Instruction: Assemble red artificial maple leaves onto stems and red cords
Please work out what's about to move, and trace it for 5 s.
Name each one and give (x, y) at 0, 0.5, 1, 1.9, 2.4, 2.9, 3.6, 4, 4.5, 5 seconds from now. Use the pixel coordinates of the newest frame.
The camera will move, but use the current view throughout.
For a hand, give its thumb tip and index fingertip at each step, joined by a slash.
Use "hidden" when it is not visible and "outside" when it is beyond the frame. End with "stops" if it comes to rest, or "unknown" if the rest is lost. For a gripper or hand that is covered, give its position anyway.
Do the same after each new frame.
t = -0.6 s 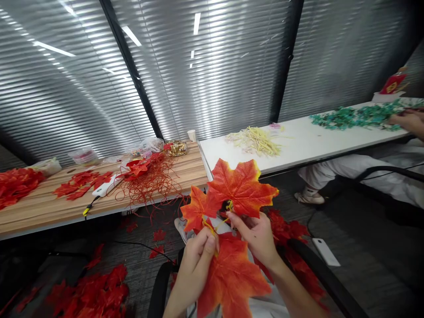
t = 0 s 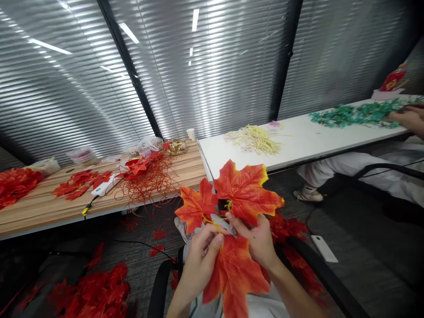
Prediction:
two-leaf red maple sprig with yellow stem: (220, 241) (222, 248) (224, 247) (226, 250) (231, 253) (232, 253) (232, 253) (232, 253) (233, 254) (235, 256)
red cord garland with maple leaves: (244, 196) (239, 195) (232, 197) (230, 197) (228, 196) (228, 196) (228, 195) (227, 196) (224, 197) (221, 197)
left hand: (222, 237)/(229, 237) (223, 241)/(229, 253) (225, 242)/(229, 256) (229, 244)/(231, 257) (234, 244)/(236, 259) (235, 245)/(237, 259) (235, 245)/(240, 257) (235, 245)/(238, 257) (236, 246)/(237, 260) (238, 247)/(240, 261)

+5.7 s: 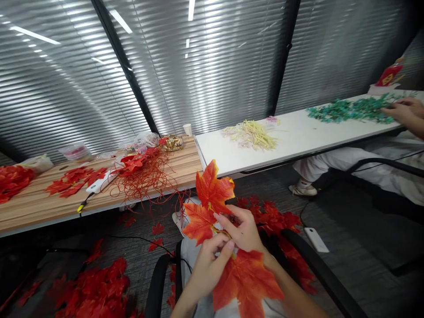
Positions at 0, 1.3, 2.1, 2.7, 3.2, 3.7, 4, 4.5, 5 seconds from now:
two-leaf red maple sprig with yellow stem: (230, 251) (230, 250) (228, 256) (217, 252) (209, 245) (212, 245) (213, 245) (216, 245) (218, 242)
red cord garland with maple leaves: (214, 193) (221, 189) (223, 186) (225, 186) (224, 187) (223, 188) (222, 189) (221, 191) (218, 192)
left hand: (233, 242)/(235, 254) (236, 246)/(231, 263) (235, 264)/(235, 281) (219, 252)/(223, 269) (201, 239)/(209, 250) (206, 238)/(211, 250) (210, 237)/(214, 249) (214, 236)/(214, 250) (218, 235)/(219, 249)
right hand: (216, 215)/(219, 223) (220, 212)/(224, 221) (225, 206)/(225, 211) (226, 204)/(225, 208) (222, 207)/(224, 214) (220, 208)/(225, 219) (219, 209)/(224, 221) (217, 211)/(222, 222) (214, 214)/(220, 221)

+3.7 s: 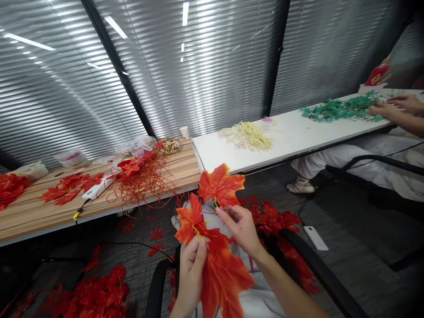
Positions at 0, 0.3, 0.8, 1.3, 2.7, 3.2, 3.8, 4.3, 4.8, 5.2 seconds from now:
two-leaf red maple sprig with yellow stem: (210, 248) (211, 249) (214, 248) (217, 246) (213, 244) (201, 240) (183, 233) (210, 237) (209, 231) (210, 231)
red cord garland with maple leaves: (220, 190) (219, 191) (218, 193) (215, 195) (225, 190) (225, 188) (229, 190) (235, 201) (230, 198) (222, 195)
left hand: (204, 242)/(209, 254) (208, 240)/(212, 253) (212, 240)/(213, 254) (216, 238)/(218, 252) (218, 243)/(228, 259) unknown
right hand: (218, 210)/(223, 222) (217, 212)/(222, 223) (214, 214)/(220, 225) (212, 217)/(218, 224) (219, 211)/(224, 224) (221, 212)/(223, 223) (222, 211)/(223, 224) (220, 228)/(221, 230) (218, 228)/(218, 232) (216, 224)/(215, 228)

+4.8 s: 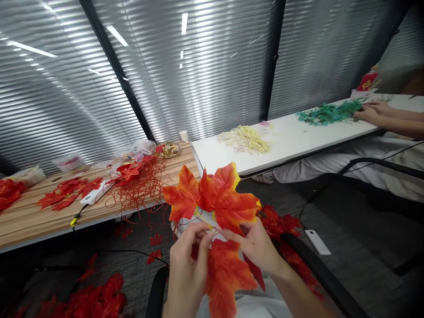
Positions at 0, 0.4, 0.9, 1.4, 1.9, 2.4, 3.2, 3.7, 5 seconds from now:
two-leaf red maple sprig with yellow stem: (210, 236) (211, 236) (212, 238) (215, 238) (217, 235) (220, 235) (229, 234) (225, 229) (208, 201)
red cord garland with maple leaves: (231, 201) (223, 199) (222, 203) (223, 202) (226, 194) (223, 192) (230, 185) (243, 184) (267, 198)
left hand: (210, 236)/(213, 234) (209, 235)/(214, 234) (210, 235)/(215, 234) (209, 234)/(217, 236) (212, 229)/(218, 225) (214, 227)/(219, 227) (223, 220)/(227, 220) (224, 212)/(230, 215) (224, 216)/(232, 218)
right hand: (219, 232)/(219, 236) (217, 228)/(217, 233) (220, 230)/(221, 234) (221, 229)/(222, 235) (221, 220)/(221, 225) (223, 217)/(222, 224) (229, 210)/(226, 218) (232, 209)/(229, 209) (238, 206)/(236, 220)

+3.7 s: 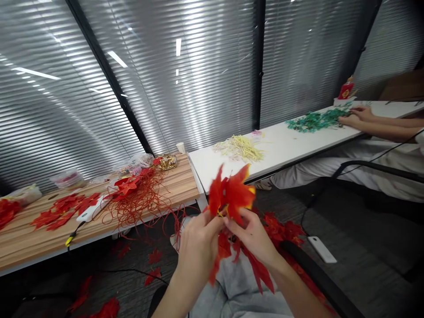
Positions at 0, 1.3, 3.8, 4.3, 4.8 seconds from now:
two-leaf red maple sprig with yellow stem: (219, 238) (201, 212) (203, 219) (139, 248) (191, 224)
red cord garland with maple leaves: (234, 193) (254, 206) (262, 231) (252, 216) (241, 211)
left hand: (217, 222)/(223, 225) (216, 226)/(223, 228) (203, 237)/(215, 227) (173, 224)/(179, 233) (190, 207)/(212, 205)
right hand: (224, 219)/(223, 219) (229, 216)/(228, 229) unknown

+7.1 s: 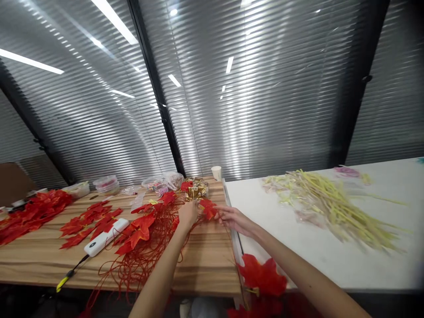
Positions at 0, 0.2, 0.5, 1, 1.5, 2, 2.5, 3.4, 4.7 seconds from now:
two-leaf red maple sprig with yellow stem: (206, 209) (213, 207) (210, 204) (213, 208) (214, 217) (218, 205) (223, 206) (228, 208) (233, 213)
red cord garland with maple leaves: (261, 276) (259, 262) (259, 258) (259, 255) (260, 255) (261, 254) (260, 253) (260, 253) (262, 257)
left hand: (200, 202)/(198, 207) (206, 194)/(205, 197) (196, 185)/(202, 187) (210, 197)/(209, 190) (215, 206)/(215, 205) (215, 197)/(216, 195) (222, 200)/(221, 190) (227, 202)/(225, 201) (230, 204)/(229, 205)
right hand: (222, 218)/(214, 208) (226, 209)/(221, 203) (225, 204)/(222, 201) (230, 201)/(228, 200) (232, 201)/(232, 201) (234, 202)/(234, 202) (233, 202)/(231, 201) (229, 210)/(227, 208) (231, 213)/(231, 214)

